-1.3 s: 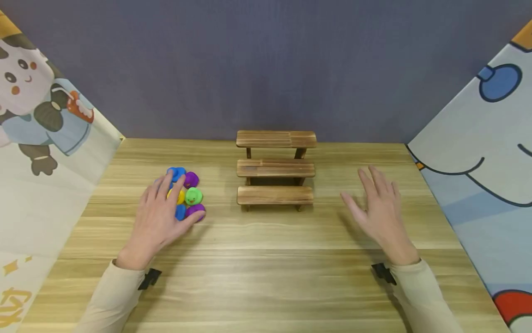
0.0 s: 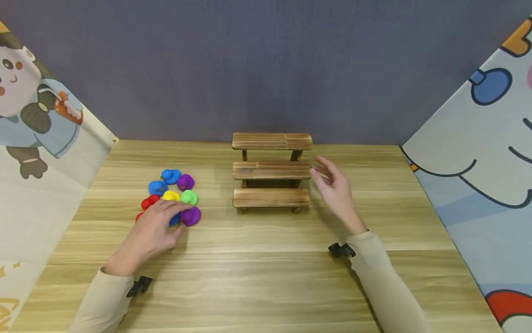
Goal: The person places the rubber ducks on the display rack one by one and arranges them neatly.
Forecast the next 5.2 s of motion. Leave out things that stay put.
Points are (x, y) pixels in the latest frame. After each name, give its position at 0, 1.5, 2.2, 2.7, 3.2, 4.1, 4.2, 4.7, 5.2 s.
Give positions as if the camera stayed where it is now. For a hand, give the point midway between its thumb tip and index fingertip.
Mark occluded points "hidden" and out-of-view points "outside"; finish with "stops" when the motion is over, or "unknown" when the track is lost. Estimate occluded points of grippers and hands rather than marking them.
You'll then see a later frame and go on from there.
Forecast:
purple rubber duck: (191, 216) (193, 215) (194, 210) (202, 201) (212, 194) (227, 171) (230, 170) (241, 162) (253, 151)
left hand: (186, 218) (189, 219) (190, 215) (198, 204) (210, 197) (225, 173) (227, 172) (240, 163) (254, 152)

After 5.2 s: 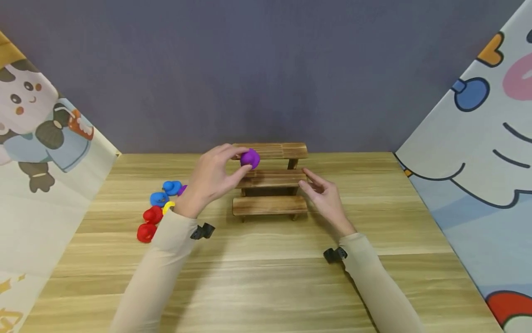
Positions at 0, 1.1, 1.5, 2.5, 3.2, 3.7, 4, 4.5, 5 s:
purple rubber duck: (250, 159) (279, 148) (286, 147) stops
left hand: (251, 160) (284, 145) (292, 144) (288, 145) (265, 166) (239, 181) (219, 191) (192, 212) (177, 224)

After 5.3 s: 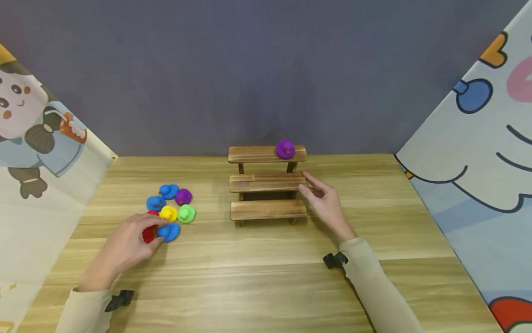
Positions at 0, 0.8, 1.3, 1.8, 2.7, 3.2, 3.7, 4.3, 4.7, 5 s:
blue rubber duck: (170, 231) (169, 231) (169, 230) (169, 228) (173, 222) (177, 218) (185, 213) (197, 210) (204, 204) (208, 201)
left hand: (165, 232) (168, 233) (169, 231) (171, 230) (173, 225) (178, 219) (186, 213) (199, 208) (205, 204) (209, 198)

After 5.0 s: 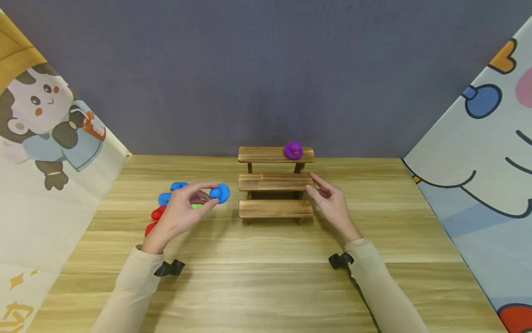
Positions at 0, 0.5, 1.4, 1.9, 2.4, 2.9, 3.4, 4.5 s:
blue rubber duck: (220, 193) (231, 187) (247, 167) (258, 157) (269, 152) (274, 152) stops
left hand: (219, 195) (231, 188) (246, 164) (261, 155) (272, 149) (279, 148) (281, 147) (254, 158)

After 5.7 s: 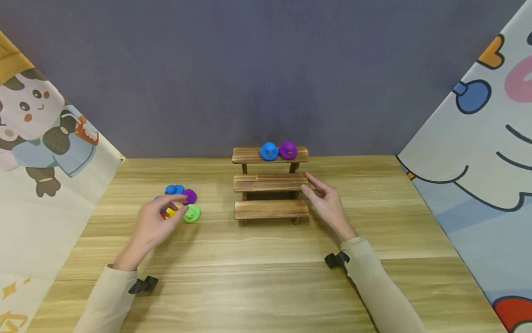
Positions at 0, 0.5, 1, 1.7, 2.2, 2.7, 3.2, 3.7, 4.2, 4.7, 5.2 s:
red rubber duck: (149, 237) (149, 237) (149, 237) (148, 235) (148, 235) (154, 236) (163, 231) (173, 223) (183, 211) (190, 203) (200, 189)
left hand: (187, 204) (162, 217) (157, 237) (153, 237) (150, 237) (153, 239) (163, 234) (175, 227) (183, 213) (190, 206) (198, 193)

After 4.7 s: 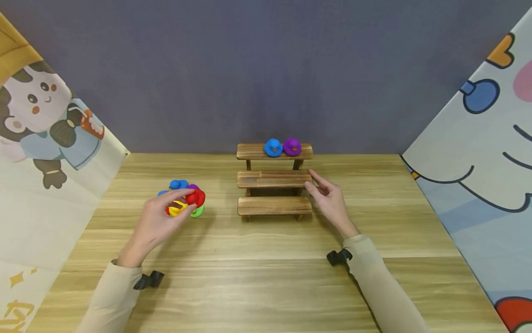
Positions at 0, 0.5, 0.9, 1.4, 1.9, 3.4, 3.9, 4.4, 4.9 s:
red rubber duck: (195, 198) (205, 184) (214, 176) (224, 169) (235, 161) (255, 149) stops
left hand: (194, 201) (203, 188) (214, 180) (226, 171) (236, 161) (259, 146) (259, 145) (259, 145) (251, 149)

